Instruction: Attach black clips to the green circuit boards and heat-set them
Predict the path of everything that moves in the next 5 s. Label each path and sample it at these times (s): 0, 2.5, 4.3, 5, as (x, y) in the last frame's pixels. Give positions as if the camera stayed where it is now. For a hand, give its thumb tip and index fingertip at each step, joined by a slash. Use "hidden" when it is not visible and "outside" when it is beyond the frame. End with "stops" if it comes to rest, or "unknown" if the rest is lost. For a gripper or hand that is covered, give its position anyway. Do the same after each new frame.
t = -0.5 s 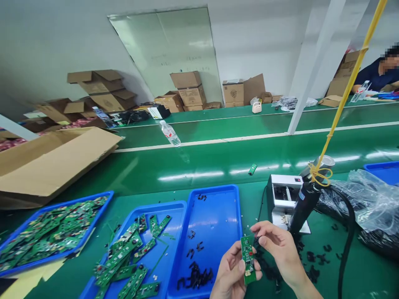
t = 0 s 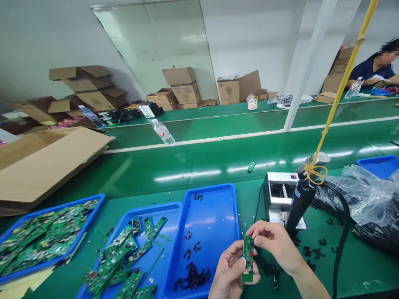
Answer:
green circuit board: (248, 258) (276, 228) stops
black electric screwdriver on yellow cord: (300, 203) hidden (320, 215) (317, 223)
left hand: (247, 258)/(252, 247) (283, 227)/(283, 234) (281, 227)/(284, 236) (280, 227)/(283, 231)

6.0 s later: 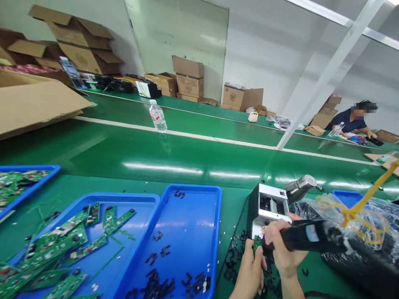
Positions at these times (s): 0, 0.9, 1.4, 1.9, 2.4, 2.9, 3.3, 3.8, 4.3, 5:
green circuit board: (246, 243) (221, 241) (224, 255) (225, 259) (226, 265) (226, 274) (238, 296) (247, 271) (258, 248) (259, 247)
black electric screwdriver on yellow cord: (295, 234) (286, 222) (286, 222) (286, 222) (286, 222) (286, 222) (286, 222) (289, 220) (311, 233) (317, 243)

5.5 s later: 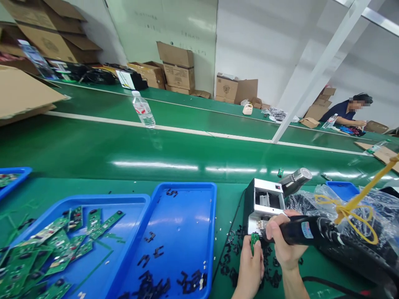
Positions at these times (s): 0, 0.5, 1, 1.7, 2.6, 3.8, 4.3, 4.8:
green circuit board: (254, 242) (255, 240) (254, 238) (254, 239) (254, 240) (234, 166) stops
black electric screwdriver on yellow cord: (302, 230) (298, 227) (299, 227) (301, 231) (288, 225) (283, 217) stops
left hand: (261, 237)/(259, 244) (259, 238)/(259, 239) (259, 237)/(260, 239) (262, 237)/(259, 241) (264, 237)/(261, 237) (111, 289)/(102, 286) (60, 269)/(61, 260) (73, 246)/(75, 233)
right hand: (273, 221)/(284, 214) (272, 218)/(280, 215) (273, 218)/(281, 216) (271, 221)/(281, 213) (262, 218)/(268, 214) (186, 281)/(183, 269) (184, 287)/(171, 281) (206, 270)/(198, 264)

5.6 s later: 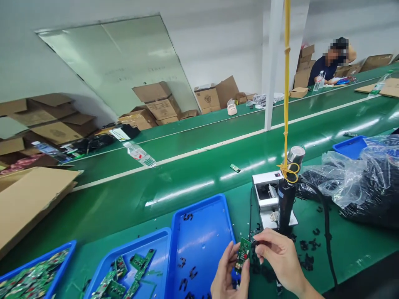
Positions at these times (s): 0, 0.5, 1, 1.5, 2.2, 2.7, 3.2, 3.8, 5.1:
green circuit board: (243, 255) (242, 259) (247, 255) (250, 276) (265, 263) (274, 242) (275, 238) stops
black electric screwdriver on yellow cord: (286, 203) (286, 203) (286, 203) (286, 203) (288, 196) (310, 206) (311, 221) (303, 214) (305, 214)
small black plastic clip: (253, 243) (251, 245) (252, 242) (256, 243) (263, 244) (270, 229) (271, 225) (271, 225) hidden
left hand: (246, 260)/(231, 244) (246, 262)/(241, 251) unknown
right hand: (254, 246)/(250, 242) (253, 244)/(248, 244) (251, 244)/(245, 239) (263, 261)/(258, 268) (282, 216)/(284, 207) (281, 206)/(289, 192) (282, 214)/(289, 208) (276, 212)/(283, 200) (279, 212)/(286, 204)

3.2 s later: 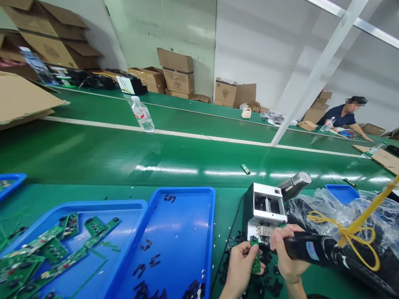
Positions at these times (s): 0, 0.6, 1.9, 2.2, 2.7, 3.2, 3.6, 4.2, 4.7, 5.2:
green circuit board: (255, 254) (256, 254) (255, 252) (255, 252) (254, 251) (252, 249) (225, 257) (215, 249) (227, 254) (226, 257)
black electric screwdriver on yellow cord: (308, 248) (306, 238) (304, 240) (304, 241) (293, 234) (285, 232) (298, 224) (283, 222) stops
left hand: (259, 242)/(260, 252) (260, 242)/(260, 251) (261, 242)/(259, 249) (261, 243)/(259, 249) (263, 243)/(259, 248) (263, 243)/(259, 249) (228, 258)/(226, 255) (222, 254)/(216, 243) (227, 257)/(218, 247) (222, 259)/(220, 250)
right hand: (276, 232)/(285, 228) (275, 227)/(286, 218) (276, 229)/(285, 223) (271, 228)/(281, 222) (265, 224)/(271, 221) (256, 226)/(263, 220) (274, 224)/(277, 226) (228, 275)/(225, 268) (239, 252)/(236, 260) (244, 246)/(237, 254)

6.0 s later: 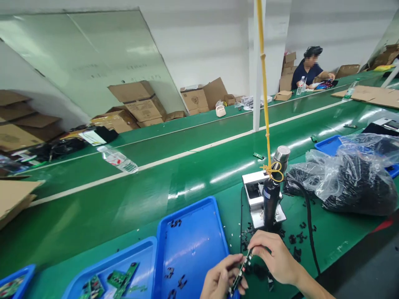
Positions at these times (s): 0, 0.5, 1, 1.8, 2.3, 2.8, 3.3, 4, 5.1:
green circuit board: (241, 272) (257, 268) (258, 249) (265, 231) stops
black electric screwdriver on yellow cord: (271, 202) (271, 202) (292, 207) (291, 214) (289, 214) (285, 217) (286, 205) (295, 216) (278, 213)
left hand: (233, 264)/(246, 258) (263, 256)/(263, 264) (263, 236)/(261, 243) (267, 224)/(271, 230) stops
right hand: (251, 248)/(246, 255) (278, 229)/(279, 220) (277, 217)/(277, 190) (270, 210)/(276, 200) (268, 212)/(275, 197) (262, 213)/(268, 211) (266, 205)/(273, 199) (270, 212)/(279, 197) (259, 213)/(262, 207)

